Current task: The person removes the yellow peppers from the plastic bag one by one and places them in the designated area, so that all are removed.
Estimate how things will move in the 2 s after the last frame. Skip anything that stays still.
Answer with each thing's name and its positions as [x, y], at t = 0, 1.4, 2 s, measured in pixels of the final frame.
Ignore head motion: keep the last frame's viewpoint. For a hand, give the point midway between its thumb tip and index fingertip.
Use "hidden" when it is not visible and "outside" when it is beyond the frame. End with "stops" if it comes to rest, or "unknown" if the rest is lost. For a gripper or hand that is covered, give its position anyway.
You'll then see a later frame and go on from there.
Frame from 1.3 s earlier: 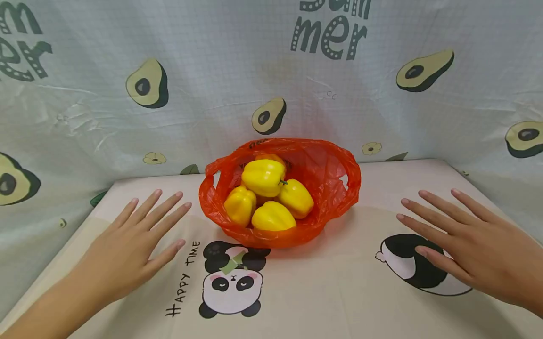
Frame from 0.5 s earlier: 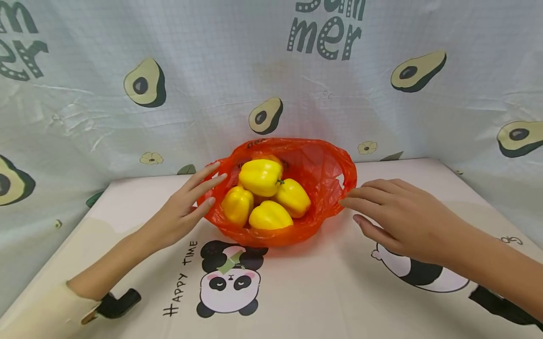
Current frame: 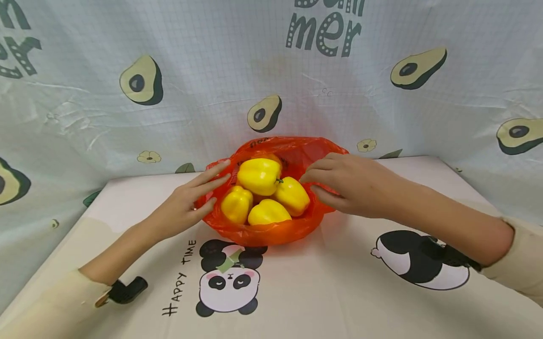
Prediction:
right hand: [305, 191] [246, 180] [242, 181]

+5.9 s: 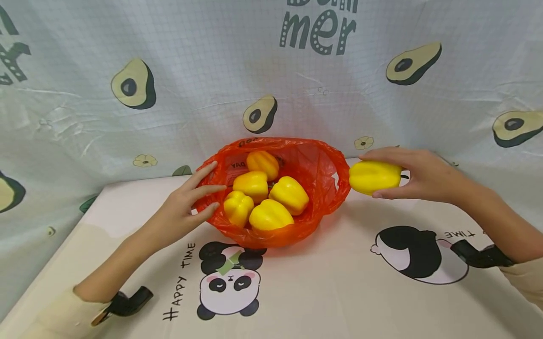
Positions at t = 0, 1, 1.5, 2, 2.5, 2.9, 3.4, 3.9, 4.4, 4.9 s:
yellow bell pepper: [375, 177] [384, 180] [383, 181] [383, 179] [383, 177] [378, 176] [371, 164] [371, 165] [374, 167] [378, 171]
right hand: [364, 180] [372, 180] [369, 184] [368, 180] [369, 173] [363, 167] [361, 155] [361, 157] [366, 152] [365, 140]

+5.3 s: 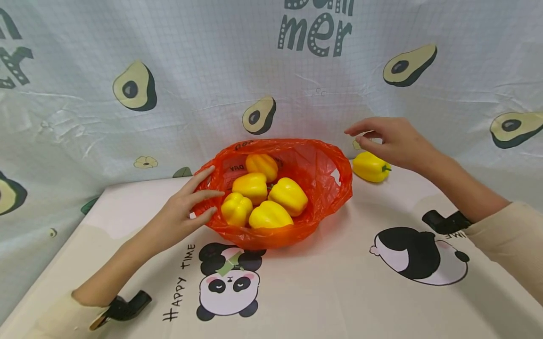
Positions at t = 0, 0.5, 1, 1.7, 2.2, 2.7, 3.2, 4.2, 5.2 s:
yellow bell pepper: [236, 209] [236, 209] [236, 209] [236, 209] [236, 209] [236, 209] [237, 208] [244, 209] [252, 187]
right hand: [349, 138] [321, 155] [290, 175] [256, 193] [240, 193] [234, 200] [231, 208] [233, 217] [237, 197]

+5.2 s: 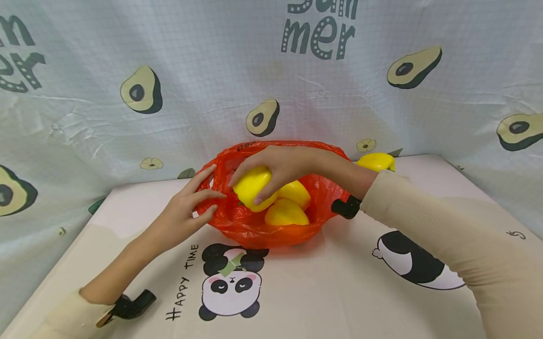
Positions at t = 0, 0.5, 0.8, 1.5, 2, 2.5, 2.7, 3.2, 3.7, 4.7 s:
yellow bell pepper: [255, 188] [256, 188] [264, 189] [291, 177] [310, 179] [320, 178] [323, 178] [326, 178] [340, 179] [365, 183]
right hand: [240, 197] [242, 196] [249, 194] [276, 184] [294, 184] [303, 183] [306, 183] [310, 182] [323, 183] [347, 187]

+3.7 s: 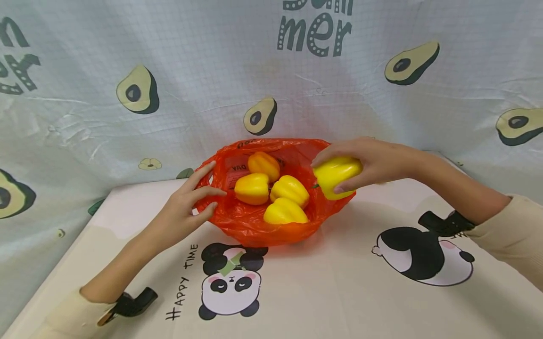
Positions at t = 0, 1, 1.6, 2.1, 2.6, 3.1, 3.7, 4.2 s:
yellow bell pepper: [338, 177] [362, 181] [380, 188] [389, 192] [400, 187] [414, 184] [421, 178] [426, 176]
right hand: [321, 182] [345, 185] [363, 191] [372, 196] [383, 191] [395, 184] [403, 176] [408, 172]

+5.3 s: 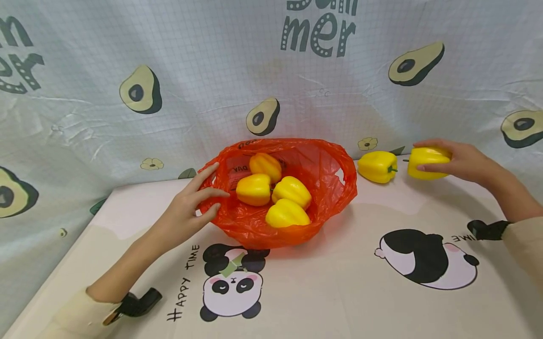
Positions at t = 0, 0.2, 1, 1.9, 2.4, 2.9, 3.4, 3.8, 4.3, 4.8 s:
yellow bell pepper: [428, 163] [427, 162] [420, 161] [415, 162] [411, 158] [411, 157] [401, 159] [403, 161] [411, 161] [411, 161]
right hand: [413, 157] [411, 157] [407, 153] [409, 154] [410, 151] [411, 155] [395, 158] [398, 160] [394, 151] [378, 166]

